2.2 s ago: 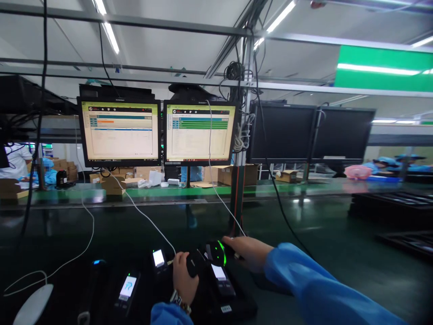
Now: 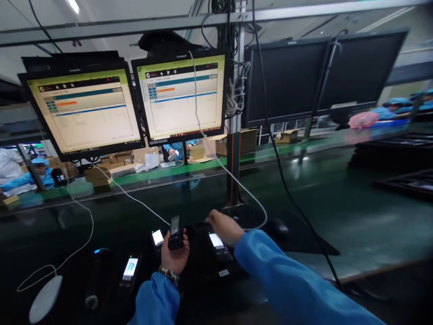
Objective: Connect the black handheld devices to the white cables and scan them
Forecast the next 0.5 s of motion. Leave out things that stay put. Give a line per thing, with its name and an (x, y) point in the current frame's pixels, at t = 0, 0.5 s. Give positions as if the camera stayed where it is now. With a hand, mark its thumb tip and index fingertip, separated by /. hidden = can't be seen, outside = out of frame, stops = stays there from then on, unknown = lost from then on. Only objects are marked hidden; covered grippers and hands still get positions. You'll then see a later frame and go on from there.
right hand: (210, 218)/(211, 221) (188, 233)/(186, 239)

